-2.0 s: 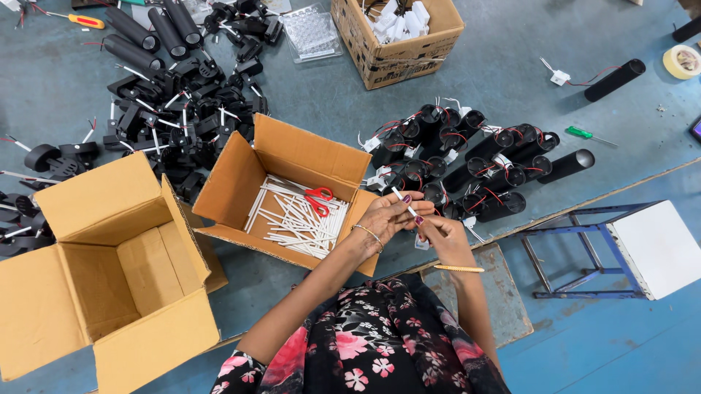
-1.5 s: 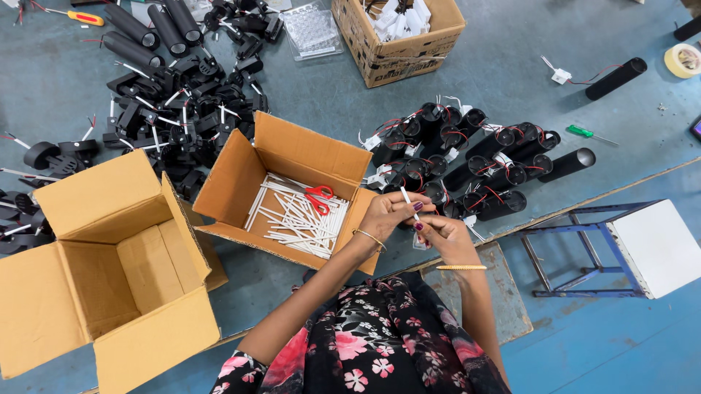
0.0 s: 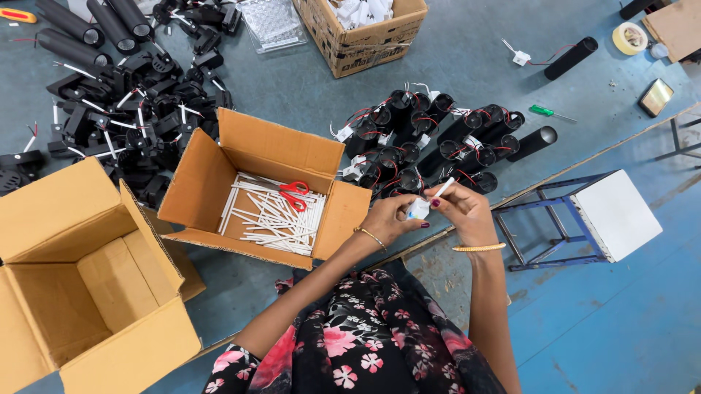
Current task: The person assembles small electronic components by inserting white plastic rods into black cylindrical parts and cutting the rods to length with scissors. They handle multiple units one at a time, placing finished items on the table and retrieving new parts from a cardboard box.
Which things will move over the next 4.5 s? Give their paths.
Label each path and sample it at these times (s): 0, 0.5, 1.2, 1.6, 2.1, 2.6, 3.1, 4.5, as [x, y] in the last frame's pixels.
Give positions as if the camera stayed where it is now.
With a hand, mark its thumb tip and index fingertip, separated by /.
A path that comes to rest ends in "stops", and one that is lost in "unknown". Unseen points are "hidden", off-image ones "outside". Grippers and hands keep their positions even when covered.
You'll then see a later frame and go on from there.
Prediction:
short white plastic rod: [441, 190] [437, 194] [437, 200] [426, 203] [427, 198] [423, 189] [410, 188] [396, 176]
left hand: [426, 227]/[422, 203] [420, 226]/[418, 200] [421, 233]/[418, 209] [417, 228]/[415, 199] [425, 205]/[419, 198] [421, 202]/[419, 194] [407, 191]/[411, 186] [391, 174]/[399, 167]
right hand: [434, 202]/[431, 193] [432, 206]/[426, 196] [443, 197]/[435, 187] [437, 200]/[436, 195] [431, 197]/[432, 195] [427, 194]/[428, 194] [409, 215]/[413, 189] [398, 218]/[401, 201]

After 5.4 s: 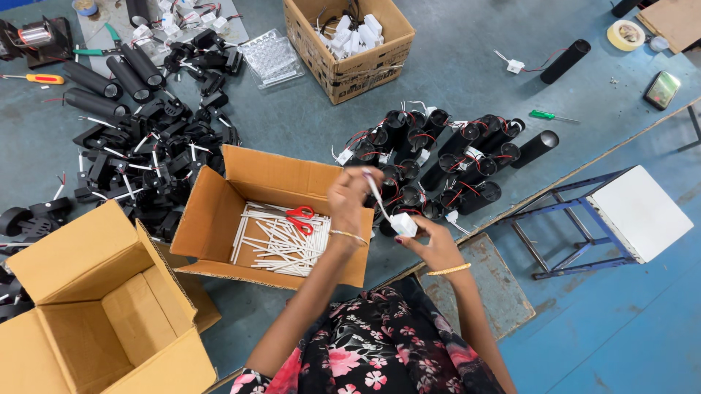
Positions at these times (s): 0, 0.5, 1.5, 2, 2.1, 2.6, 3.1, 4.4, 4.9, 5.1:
short white plastic rod: [375, 192] [267, 186] [264, 238] [263, 237] [263, 237] [254, 237] [279, 221] [302, 229] stops
small white wired module: [403, 225] [390, 245] [413, 241] stops
red-handled scissors: [294, 217] [294, 217] [292, 225] [292, 229] [291, 230] [292, 230] [322, 234] [328, 250] stops
orange-brown cardboard box of white rods: [272, 220] [272, 220] [272, 220] [272, 220] [272, 220] [283, 224] [300, 209] stops
left hand: [366, 176]/[372, 175] [256, 171]/[261, 173] [262, 226]/[271, 226] [261, 232]/[270, 231] [261, 232]/[270, 231] [253, 230]/[262, 226] [278, 219]/[285, 218] [304, 227]/[304, 230] stops
right hand: [399, 242]/[401, 225] [391, 252]/[392, 237] [296, 219]/[298, 220] [305, 226]/[306, 221] [304, 228]/[305, 223] [306, 234]/[311, 238] [339, 266]/[332, 250] [336, 284]/[341, 266] [340, 280]/[346, 271] [340, 280]/[343, 273]

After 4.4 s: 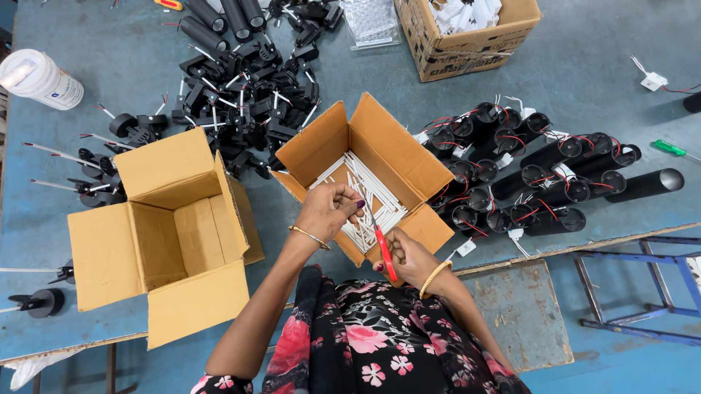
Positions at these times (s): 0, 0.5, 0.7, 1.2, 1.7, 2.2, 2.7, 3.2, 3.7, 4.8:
short white plastic rod: [357, 205] [357, 203] [356, 202] [356, 202] [353, 201] [367, 201] [349, 203] [385, 197] [400, 190] [445, 195]
small white wired module: [466, 247] [466, 247] [466, 247] [466, 247] [466, 247] [466, 247] [466, 247] [466, 247] [461, 257] [447, 239]
red-handled scissors: [379, 233] [378, 234] [377, 234] [376, 234] [378, 229] [385, 222] [392, 215] stops
left hand: [360, 203]/[359, 205] [356, 201]/[358, 202] [356, 200]/[357, 202] [358, 200]/[358, 202] [349, 196]/[354, 193] [360, 200]/[366, 197] [345, 197]/[351, 193] [383, 194]/[388, 190] [398, 185]/[406, 170] [441, 182]/[445, 169]
right hand: [375, 266]/[385, 251] [379, 264]/[388, 257] [379, 264]/[384, 257] [382, 265]/[385, 260] [387, 250]/[400, 249] [370, 219]/[377, 209] [446, 232]/[445, 227] [438, 274]/[438, 265] [470, 247]/[465, 246] [449, 218]/[460, 211]

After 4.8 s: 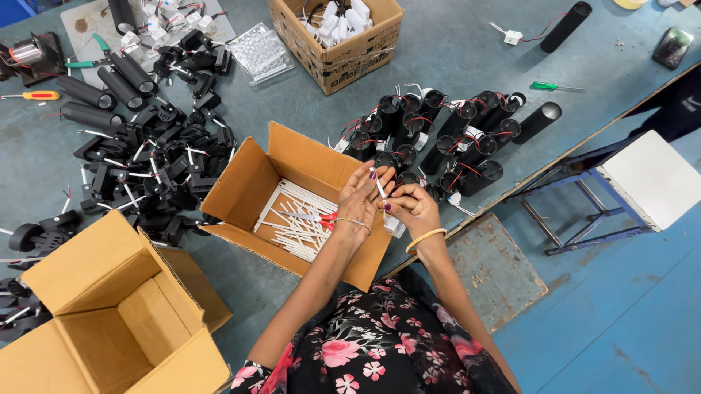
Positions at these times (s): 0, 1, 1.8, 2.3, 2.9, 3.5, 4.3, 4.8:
short white plastic rod: [379, 186] [383, 195] [416, 165] [423, 187] stops
small white wired module: [394, 224] [399, 229] [406, 207] stops
left hand: [371, 175]/[372, 163] [379, 186]/[385, 172] [411, 223]/[406, 205] [413, 217]/[409, 202] [413, 219]/[407, 204] [410, 221]/[406, 205] stops
right hand: [389, 205]/[396, 195] [390, 207]/[384, 200] [415, 180]/[410, 174] [409, 198]/[412, 195] [417, 195]/[420, 196] [433, 190]/[426, 175] [433, 188]/[432, 181] [436, 187]/[435, 185]

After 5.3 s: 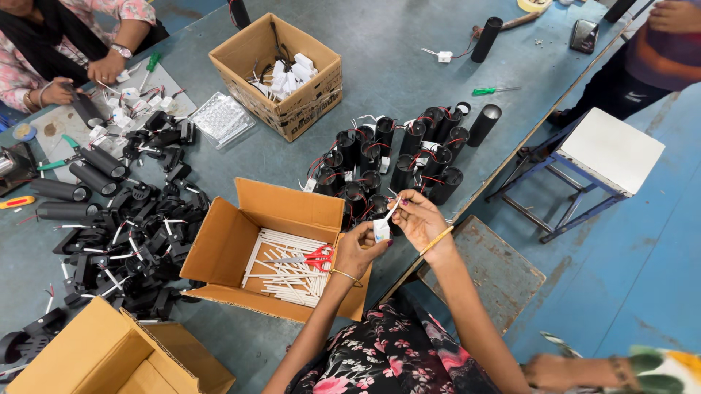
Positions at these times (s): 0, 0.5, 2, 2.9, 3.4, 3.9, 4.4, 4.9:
short white plastic rod: [392, 209] [386, 207] [405, 247] [285, 284] [279, 292] [277, 291] hidden hidden
bunch of white plastic rods: hidden hidden hidden hidden hidden hidden [293, 256] [310, 244]
left hand: [388, 244]/[383, 232] [387, 243]/[382, 233] [365, 261]/[368, 242] [279, 280]/[289, 279] [267, 289]/[276, 284] [266, 286]/[275, 281] [283, 267]/[290, 260] [303, 242]/[306, 233]
right hand: [404, 202]/[401, 198] [404, 204]/[391, 197] [404, 254]/[395, 237] [287, 285]/[285, 279] [297, 278]/[298, 273] [296, 280]/[298, 271] [299, 259]/[303, 266] [312, 252]/[315, 257]

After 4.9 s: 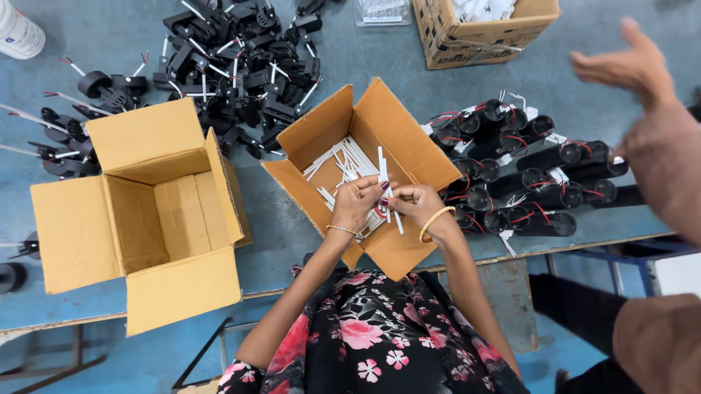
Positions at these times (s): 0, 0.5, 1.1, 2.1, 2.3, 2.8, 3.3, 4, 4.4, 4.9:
bunch of white plastic rods: [387, 192] [365, 167] [376, 169] [359, 223] [386, 261] [404, 282] [407, 285] [411, 292] stops
left hand: [382, 185]/[389, 177] [361, 177]/[367, 174] [371, 169]/[377, 166] [360, 219]/[366, 214] [373, 261]/[382, 256] [396, 289]/[405, 286] [400, 299]/[412, 294] [397, 300]/[401, 270] [396, 310]/[402, 277] [395, 318]/[402, 280]
right hand: [386, 201]/[384, 206] [367, 195]/[367, 190] [380, 198]/[370, 202] [410, 247]/[402, 238] [415, 255]/[409, 245] [416, 270]/[410, 252] [415, 279]/[407, 275] [409, 293]/[403, 291] [410, 294]/[403, 290] [407, 304]/[401, 299]

